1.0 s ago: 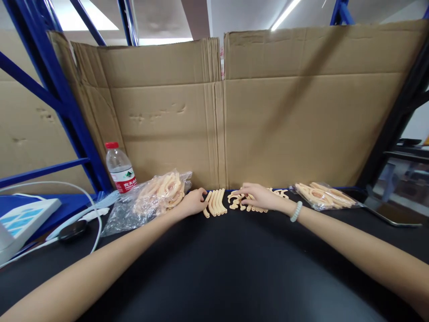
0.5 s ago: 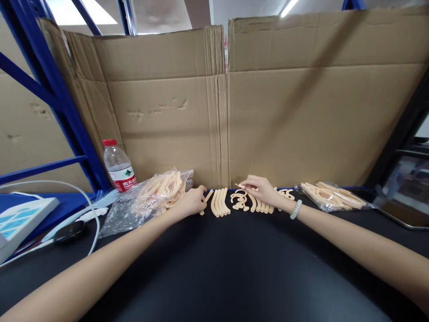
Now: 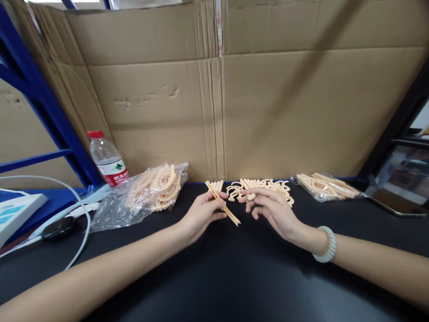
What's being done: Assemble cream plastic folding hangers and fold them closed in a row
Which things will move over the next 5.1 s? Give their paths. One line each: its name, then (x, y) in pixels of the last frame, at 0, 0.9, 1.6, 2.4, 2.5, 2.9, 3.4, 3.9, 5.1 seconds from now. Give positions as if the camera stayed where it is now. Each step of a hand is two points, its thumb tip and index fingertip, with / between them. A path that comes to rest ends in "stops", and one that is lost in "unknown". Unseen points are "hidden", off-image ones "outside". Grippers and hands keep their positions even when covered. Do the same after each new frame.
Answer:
cream plastic hanger arm: (223, 206) (218, 215) (223, 225) (217, 211) (215, 210) (213, 207) (210, 203) (214, 203) (219, 206)
cream plastic hanger hook: (250, 197) (250, 212) (250, 210) (253, 208) (249, 201) (245, 198) (240, 194) (241, 198) (238, 207)
cream plastic hanger arm: (243, 185) (243, 185) (243, 185) (243, 185) (243, 185) (248, 187) (257, 173) (247, 181) (264, 199)
left hand: (228, 202)/(227, 197) (235, 218)/(230, 217) (238, 228)/(235, 228) (245, 226)/(243, 225) (243, 223)/(242, 221) (241, 218)/(238, 216) (240, 215)/(237, 214) (246, 214)/(242, 211) (249, 220)/(245, 219)
right hand: (249, 196)/(242, 194) (249, 214)/(250, 216) (246, 217)/(250, 221) (243, 219)/(243, 220) (248, 211)/(243, 206) (250, 203)/(247, 201) (264, 176)/(260, 176) (255, 198)/(255, 195) (250, 216)/(248, 213)

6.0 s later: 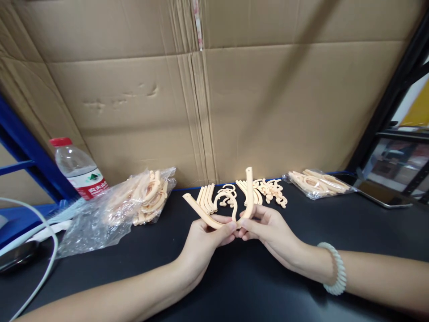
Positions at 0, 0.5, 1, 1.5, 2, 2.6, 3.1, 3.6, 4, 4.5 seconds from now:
cream plastic hanger arm: (204, 216) (214, 225) (213, 246) (211, 242) stops
cream plastic hanger hook: (231, 201) (235, 198) (235, 219) stops
cream plastic hanger arm: (250, 197) (265, 218) (265, 236) stops
cream plastic hanger arm: (199, 198) (199, 198) (199, 198) (199, 198) (199, 198) (199, 198) (199, 198) (197, 201) (197, 200) (212, 218)
cream plastic hanger hook: hidden (229, 188) (229, 188) (229, 188) (229, 188) (229, 188) (229, 188) (228, 187) (246, 182) (251, 211)
left hand: (239, 223)/(237, 223) (205, 222)/(198, 215) (205, 248)/(209, 247) (203, 244)/(208, 240) (196, 212)/(198, 208) (199, 210)/(200, 205) (203, 203)/(202, 198) (200, 202)/(200, 194) (194, 207)/(200, 192) (221, 215)/(215, 203)
right hand: (240, 221)/(243, 220) (273, 213)/(276, 209) (275, 236)/(278, 230) (274, 233)/(276, 231) (275, 215)/(279, 222) (269, 208)/(271, 214) (242, 197)/(238, 197) (229, 190)/(227, 191) (244, 173)/(243, 178) (254, 207)/(251, 205)

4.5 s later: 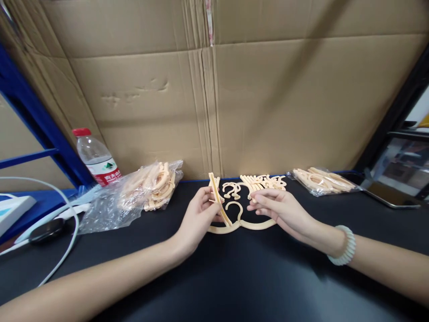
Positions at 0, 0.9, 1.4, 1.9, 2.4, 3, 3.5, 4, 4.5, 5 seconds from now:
cream plastic hanger arm: (219, 201) (223, 214) (222, 216) (223, 210) (211, 206) (208, 206) (211, 206) (212, 207) (219, 213) (222, 214)
cream plastic hanger hook: (253, 200) (256, 208) (261, 203) (257, 203) (235, 192) (232, 193) (236, 196) (237, 197) (241, 204) (246, 216)
cream plastic hanger arm: (249, 185) (249, 185) (249, 185) (249, 185) (251, 191) (256, 192) (252, 190) (259, 184) (258, 198) (264, 201)
left hand: (225, 203)/(220, 193) (230, 218)/(225, 214) (234, 222)/(227, 217) (247, 226)/(238, 214) (240, 219)/(236, 217) (240, 219)/(234, 217) (243, 225)/(236, 221) (244, 227)/(238, 222) (249, 234)/(243, 228) (250, 241)/(250, 238)
right hand: (257, 197)/(254, 196) (251, 219)/(252, 219) (251, 219)/(254, 220) (247, 223)/(246, 222) (251, 198)/(246, 198) (273, 181)/(266, 184) (281, 190)/(273, 195) (274, 197)/(272, 191) (255, 222)/(251, 220) (252, 231)/(247, 228)

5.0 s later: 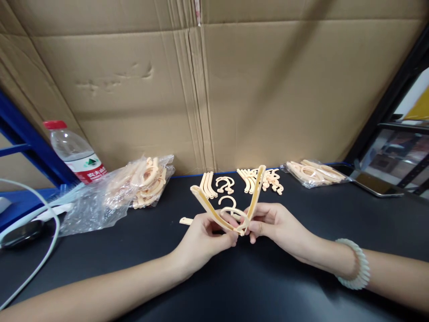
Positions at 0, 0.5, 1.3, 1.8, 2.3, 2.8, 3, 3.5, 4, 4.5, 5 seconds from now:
cream plastic hanger arm: (212, 211) (211, 211) (207, 208) (204, 207) (204, 209) (203, 221) (207, 232) (209, 230) (210, 219) stops
cream plastic hanger hook: (237, 212) (239, 214) (237, 211) (233, 201) (229, 198) (230, 191) (230, 200) (230, 200) (230, 194) stops
cream plastic hanger arm: (255, 196) (260, 199) (263, 200) (257, 199) (248, 193) (264, 213) (264, 222) (260, 221) (257, 214) stops
left hand: (242, 237)/(241, 233) (241, 236)/(239, 232) (239, 237)/(237, 228) (238, 230)/(232, 222) (239, 226)/(233, 223) (207, 221)/(204, 217) (198, 230)/(196, 227) (196, 229)/(202, 231) (192, 218)/(204, 218) (189, 214)/(196, 211) (192, 219)/(198, 213)
right hand: (243, 226)/(239, 224) (244, 227)/(238, 222) (243, 225)/(239, 220) (240, 222)/(238, 217) (239, 226)/(238, 221) (273, 218)/(273, 210) (274, 225)/(273, 218) (269, 222)/(265, 217) (266, 213)/(262, 210) (270, 202)/(265, 200) (273, 211)/(269, 206)

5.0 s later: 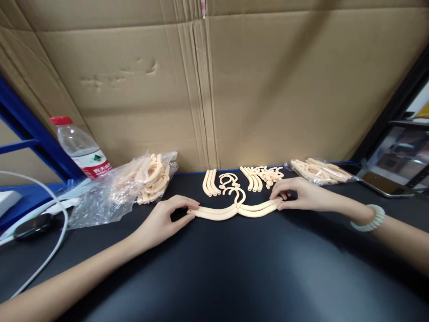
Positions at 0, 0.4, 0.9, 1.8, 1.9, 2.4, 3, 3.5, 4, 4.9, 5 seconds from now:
cream plastic hanger arm: (212, 216) (213, 216) (193, 215) stops
cream plastic hanger arm: (204, 183) (204, 183) (205, 182) (203, 180) (201, 175) (215, 212) (215, 219) (216, 224) (217, 226) (217, 213) (216, 212)
cream plastic hanger hook: (229, 175) (229, 175) (229, 177) (251, 163) (254, 175) (252, 194) (257, 201) (254, 203) (254, 205) (258, 200) (254, 200)
left hand: (196, 215)/(201, 210) (196, 213)/(201, 208) (208, 183)/(206, 180) (197, 186)/(202, 173) (198, 183)/(200, 170) (235, 219)/(228, 215) (234, 222)/(226, 222) (237, 227)/(228, 228) (239, 232)/(230, 232) (237, 219)/(227, 217) (243, 228)/(234, 221)
right hand: (277, 210)/(272, 204) (275, 202)/(272, 198) (236, 184)/(232, 183) (260, 164)/(256, 165) (261, 173)/(257, 173) (256, 204)/(254, 188) (251, 217)/(248, 219) (252, 217)/(250, 220) (249, 219)/(252, 222) (246, 223)/(245, 223) (244, 226)/(243, 225)

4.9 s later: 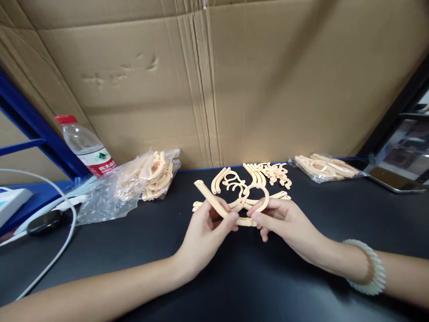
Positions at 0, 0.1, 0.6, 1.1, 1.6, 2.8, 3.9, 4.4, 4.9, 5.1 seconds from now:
cream plastic hanger arm: (221, 208) (220, 207) (217, 208) (215, 208) (210, 205) (216, 213) (214, 204) (216, 195) (218, 218) (218, 218)
cream plastic hanger hook: (263, 194) (259, 194) (237, 197) (238, 194) (232, 193) (236, 213) (238, 191) (242, 177) (240, 189) (240, 188)
cream plastic hanger arm: (253, 174) (253, 174) (254, 177) (256, 167) (249, 171) (263, 196) (267, 200) (272, 198) (269, 210) (268, 210)
left hand: (240, 214)/(231, 212) (247, 223)/(238, 216) (249, 225)/(246, 227) (247, 224)/(243, 226) (243, 215)/(238, 216) (251, 229)/(247, 231) (245, 221)/(234, 219) (213, 189)/(206, 186) (213, 222)/(210, 220) (211, 220)/(212, 216)
right hand: (250, 217)/(249, 218) (248, 221)/(247, 220) (255, 184)/(252, 184) (253, 161)/(251, 163) (275, 177)/(270, 181) (253, 220)/(248, 215) (256, 217)/(253, 204) (279, 200)/(280, 197) (277, 208)/(274, 210) (277, 207)/(274, 208)

